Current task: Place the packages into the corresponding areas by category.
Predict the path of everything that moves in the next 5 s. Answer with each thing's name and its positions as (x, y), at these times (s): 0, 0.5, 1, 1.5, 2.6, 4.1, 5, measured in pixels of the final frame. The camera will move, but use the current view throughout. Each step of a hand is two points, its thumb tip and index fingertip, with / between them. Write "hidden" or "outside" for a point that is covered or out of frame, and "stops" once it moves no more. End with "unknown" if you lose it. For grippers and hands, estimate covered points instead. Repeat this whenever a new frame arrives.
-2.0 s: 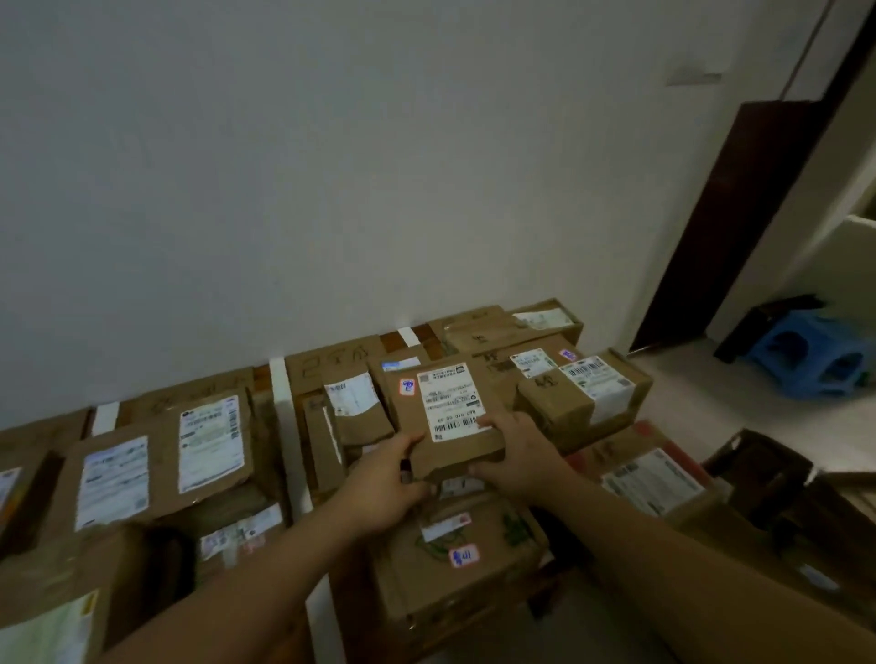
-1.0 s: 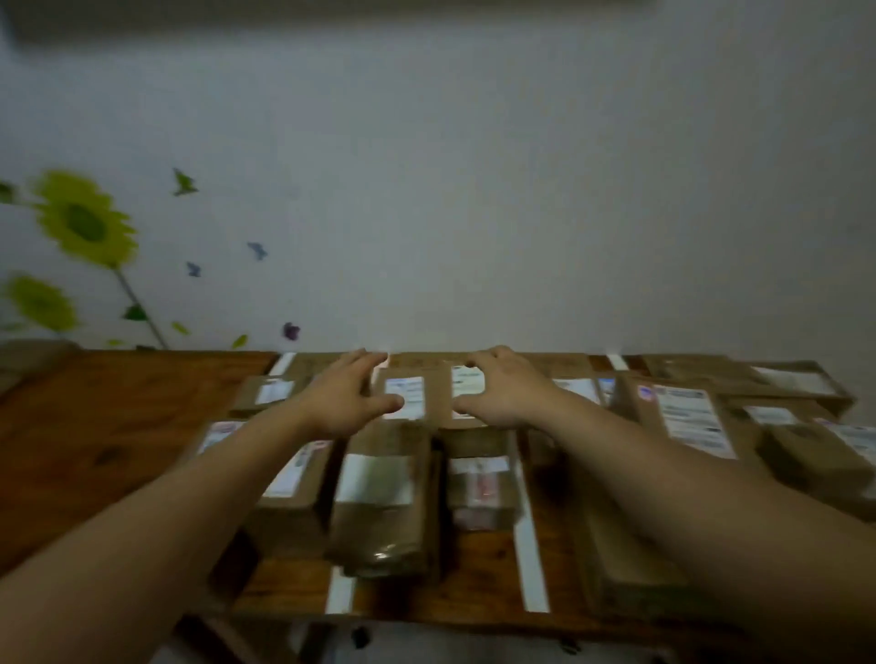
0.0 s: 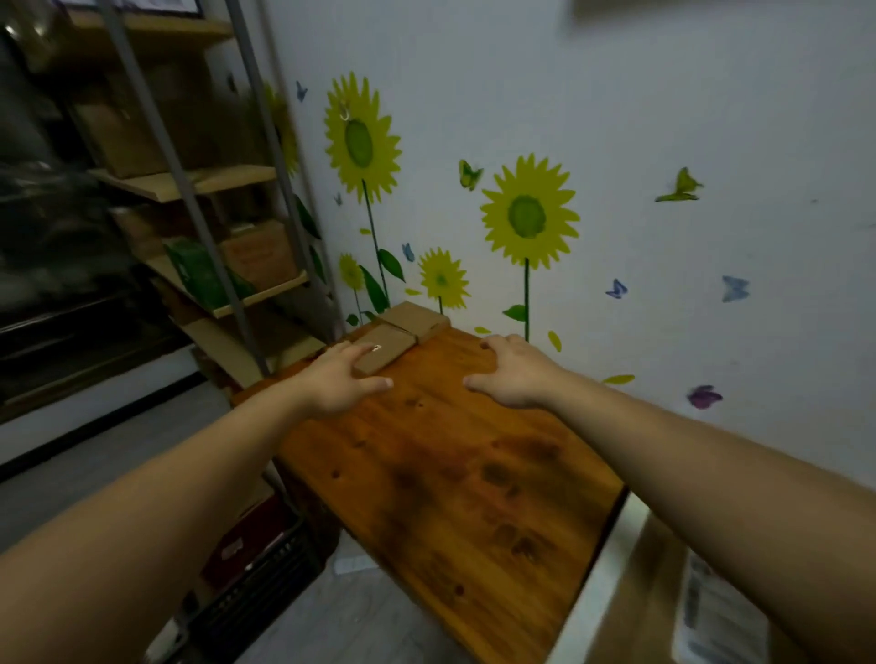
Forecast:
flat cardboard box with white label and handwriting: (381, 346) (381, 346) (381, 346) (374, 348) (330, 258) outside hidden
left hand: (395, 375)/(375, 336) (337, 312)/(330, 289) (329, 304)/(333, 296) (356, 349)/(362, 344) (298, 264)/(310, 221) outside unknown
right hand: (456, 376)/(480, 338) (385, 320)/(412, 296) (364, 319)/(388, 310) (365, 365)/(391, 356) (328, 260)/(345, 242) unknown

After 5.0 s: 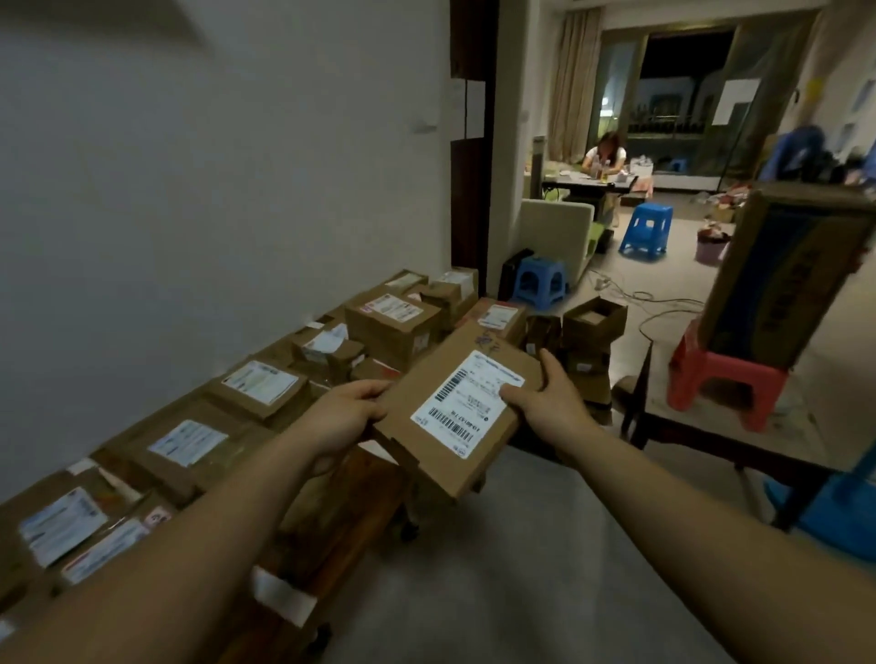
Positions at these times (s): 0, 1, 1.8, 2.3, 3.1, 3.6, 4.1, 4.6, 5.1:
flat cardboard box with white label and handwriting: (458, 407) (448, 360) (428, 368) stops
left hand: (382, 405)/(400, 387) (455, 383)/(419, 361) (395, 354)/(356, 348) (77, 538)/outside unknown
right hand: (501, 386)/(536, 343) (475, 356)/(466, 339) (420, 328)/(409, 317) (189, 432)/(172, 409) unknown

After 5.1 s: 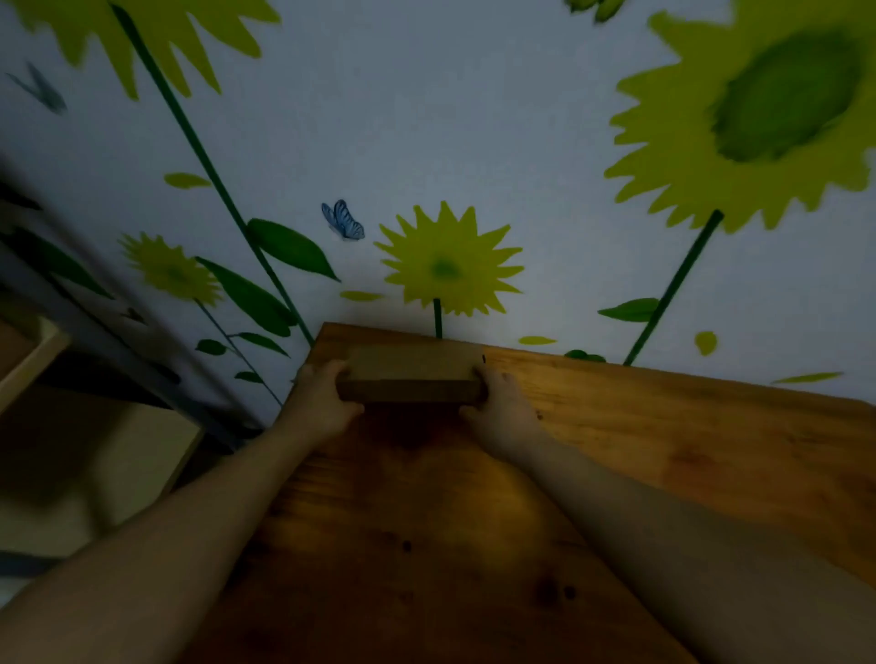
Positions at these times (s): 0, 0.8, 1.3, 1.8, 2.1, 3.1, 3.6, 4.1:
flat cardboard box with white label and red-bordered stickers: (412, 374) (674, 517) hidden hidden hidden hidden hidden hidden
left hand: (364, 403)/(344, 361) (493, 524)/(471, 411) unknown
right hand: (460, 404)/(475, 358) outside unknown

